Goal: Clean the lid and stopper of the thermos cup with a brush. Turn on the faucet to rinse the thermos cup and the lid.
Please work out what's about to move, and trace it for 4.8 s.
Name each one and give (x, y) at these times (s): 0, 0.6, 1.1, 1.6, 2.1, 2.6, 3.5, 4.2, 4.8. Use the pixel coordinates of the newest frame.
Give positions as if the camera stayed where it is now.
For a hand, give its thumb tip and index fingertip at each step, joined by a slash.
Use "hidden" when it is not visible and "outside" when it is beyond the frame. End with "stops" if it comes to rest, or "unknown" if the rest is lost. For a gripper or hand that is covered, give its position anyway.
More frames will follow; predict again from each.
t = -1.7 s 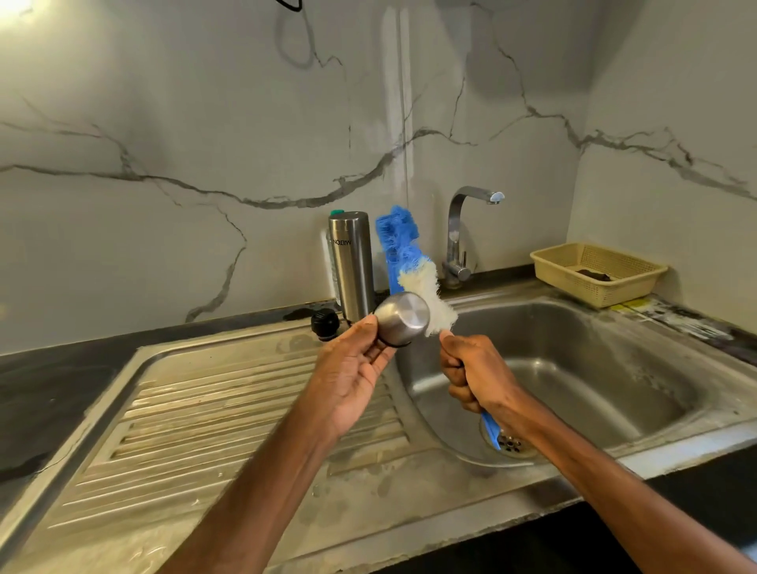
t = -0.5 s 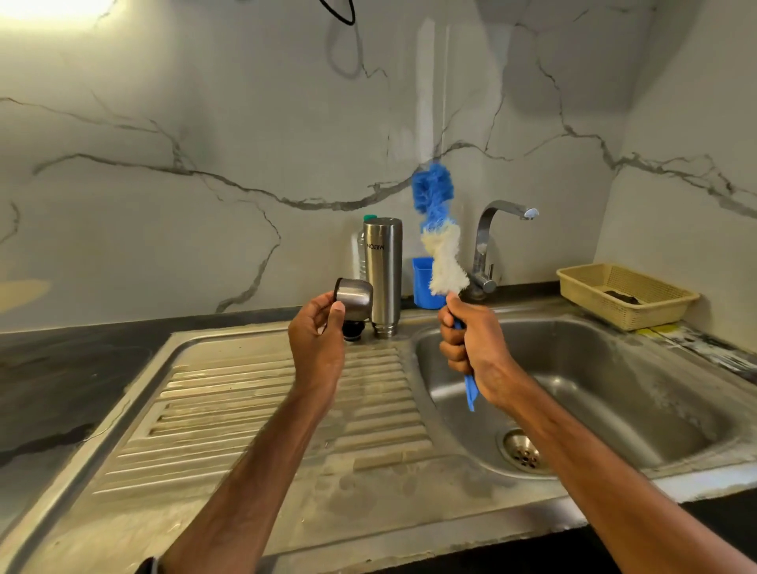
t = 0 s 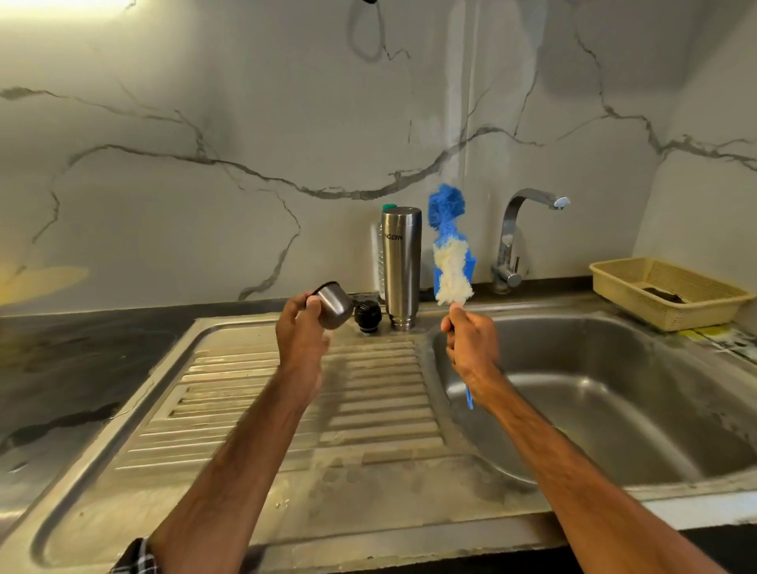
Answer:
steel thermos lid: (332, 304) (307, 293) (329, 314) stops
blue and white bottle brush: (454, 290) (455, 293) (465, 296) (459, 299) (485, 272) (508, 130) (467, 225) (467, 229) (480, 208)
steel thermos body: (402, 266) (402, 266) (402, 266) (402, 266) (402, 266) (402, 266) (402, 260) (399, 260) (446, 194)
left hand: (315, 303)/(320, 296) (299, 277)/(306, 287) (347, 318)/(335, 302) (347, 326)/(338, 309) (357, 271)/(345, 248) (414, 216)/(386, 184) (412, 241)/(403, 204) (412, 235)/(387, 205) (453, 200)/(415, 147)
right hand: (454, 302)/(441, 329) (454, 308)/(440, 331) (464, 310)/(448, 330) (461, 312)/(444, 330) (493, 293)/(478, 291) (532, 118)/(530, 114) (470, 207)/(471, 203) (468, 211)/(459, 186) (489, 192)/(453, 240)

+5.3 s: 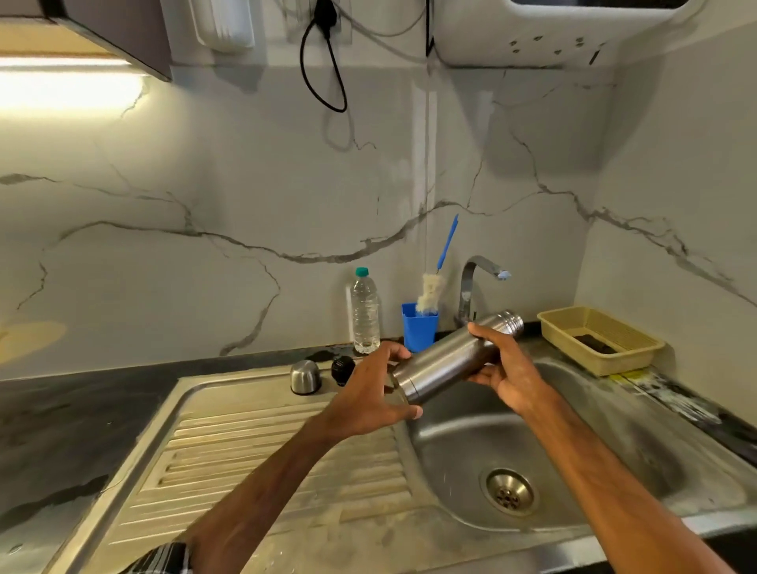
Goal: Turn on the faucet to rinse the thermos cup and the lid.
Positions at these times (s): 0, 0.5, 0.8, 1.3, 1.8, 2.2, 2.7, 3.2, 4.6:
steel thermos body: (455, 357) (480, 375) (494, 390) (495, 397) (495, 399) (499, 378) (500, 380) (498, 384) (474, 378)
left hand: (422, 410)/(409, 356) (456, 353)/(451, 341) (477, 317)/(470, 308) (475, 323)/(476, 315) (472, 317)/(472, 318) (465, 328)/(470, 318) (460, 378)/(463, 369) (452, 381)/(463, 366) (466, 347)/(456, 347)
right hand: (468, 332)/(477, 334) (475, 352)/(500, 331) (475, 374)/(491, 350) (475, 381)/(494, 350) (475, 381)/(496, 353) (479, 369)/(503, 341) (479, 374)/(503, 345) (477, 375)/(502, 347) (487, 363)/(489, 380)

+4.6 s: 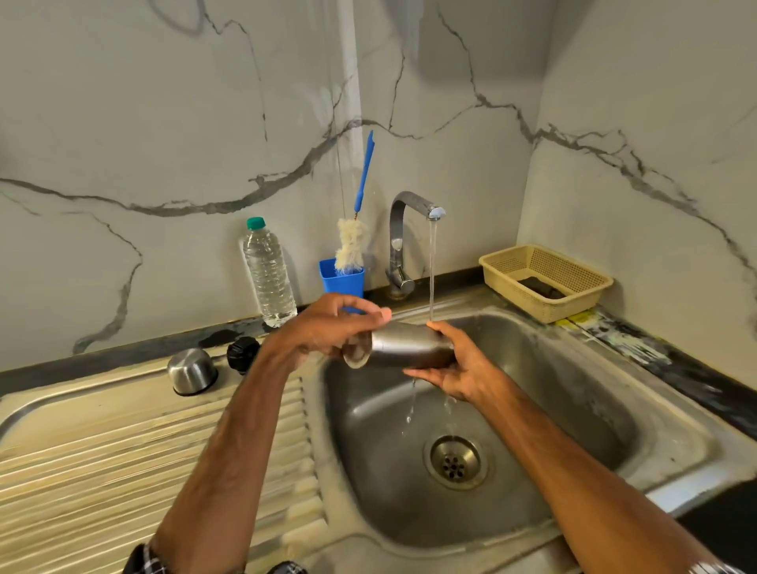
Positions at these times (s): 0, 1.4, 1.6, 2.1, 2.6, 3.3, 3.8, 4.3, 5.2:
steel thermos body: (408, 346) (430, 339) (430, 347) (431, 351) (427, 363) (415, 325) (430, 336) (421, 363) (431, 336)
left hand: (391, 314)/(383, 313) (387, 327)/(391, 326) (387, 329)/(391, 327) (395, 340)/(399, 337) (409, 353)/(399, 343) (417, 313)/(397, 274) (394, 342)/(390, 325) (400, 338)/(402, 329) (401, 335)/(402, 327)
right hand: (423, 327)/(427, 344) (408, 332)/(441, 274) (406, 339)/(434, 280) (406, 341)/(435, 282) (404, 348)/(430, 290) (435, 320)/(426, 341) (445, 306)/(474, 308) (400, 344)/(433, 286) (407, 333)/(438, 275)

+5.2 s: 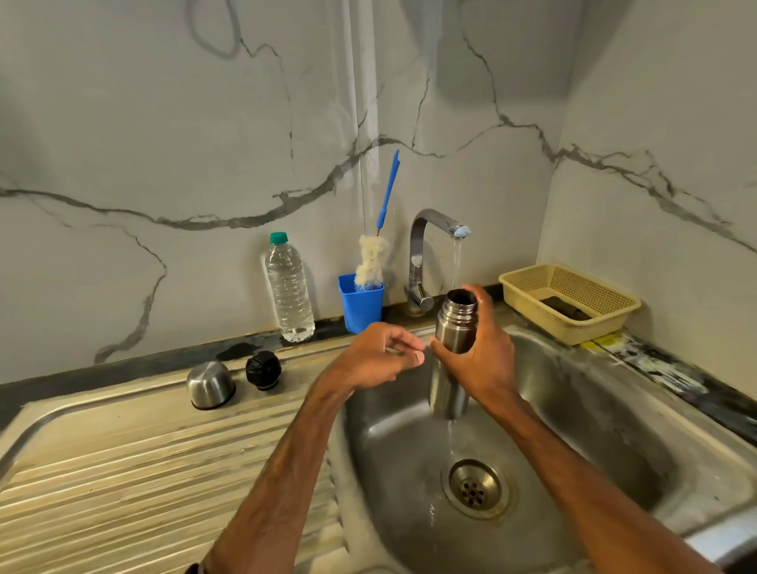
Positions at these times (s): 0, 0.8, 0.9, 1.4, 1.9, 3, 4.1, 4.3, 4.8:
steel thermos body: (453, 355) (449, 368) (444, 366) (435, 340) (436, 327) (404, 337) (455, 370) (464, 377) (448, 359)
left hand: (423, 354)/(424, 345) (436, 381)/(420, 342) (438, 400)/(417, 349) (438, 345)/(412, 302) (399, 358)/(395, 296) (406, 320)/(386, 312) (444, 334)/(458, 339) (451, 339)/(464, 349) (439, 329)/(455, 337)
right hand: (429, 351)/(461, 293) (435, 344)/(475, 293) (446, 334)/(490, 305) (454, 334)/(443, 350) (477, 311)/(470, 317) (395, 388)/(421, 345) (443, 332)/(451, 297) (451, 312)/(459, 286) (443, 356)/(446, 315)

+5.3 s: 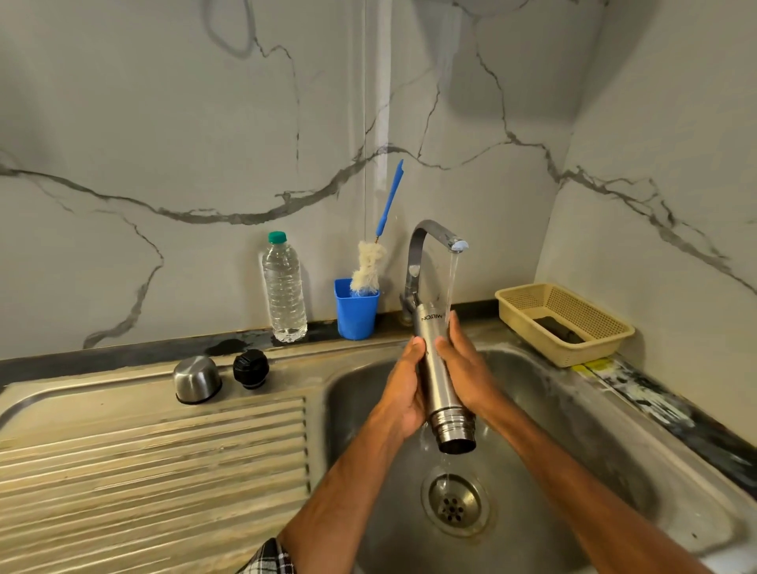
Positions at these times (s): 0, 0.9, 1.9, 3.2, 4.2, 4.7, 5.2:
left hand: (426, 342)/(440, 348) (417, 343)/(432, 347) (438, 352)/(426, 332) (435, 352)/(439, 353) (438, 356)/(430, 335) (429, 352)/(422, 336) (434, 354)/(429, 345)
right hand: (433, 335)/(449, 303) (422, 379)/(453, 325) (441, 336)/(457, 313) (427, 388)/(450, 332) (427, 328)/(437, 293) (426, 383)/(459, 330) (422, 380)/(444, 331)

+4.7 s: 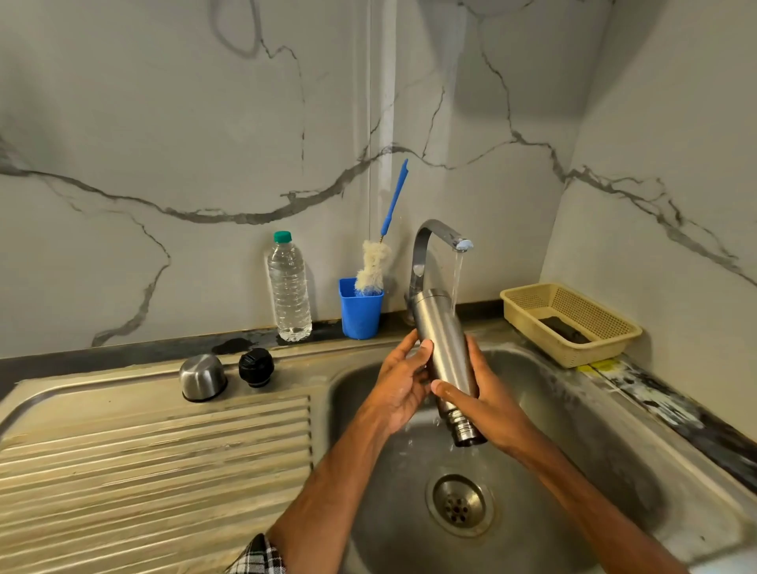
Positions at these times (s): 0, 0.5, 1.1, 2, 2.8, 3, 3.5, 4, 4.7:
steel thermos body: (447, 363) (441, 371) (437, 367) (448, 359) (434, 364) (442, 371) (441, 365) (446, 385) (433, 363)
left hand: (433, 351)/(427, 336) (439, 354)/(433, 345) (432, 352)/(418, 335) (451, 350)/(444, 342) (431, 348)/(420, 334) (435, 348)/(430, 330) (425, 349)/(426, 339) (436, 347)/(444, 345) (425, 342)/(425, 336)
right hand: (430, 382)/(464, 329) (426, 379)/(449, 331) (438, 385)/(457, 338) (440, 393)/(472, 330) (437, 386)/(456, 337) (430, 350)/(442, 307) (424, 365)/(453, 319) (426, 340)/(440, 298) (429, 382)/(448, 333)

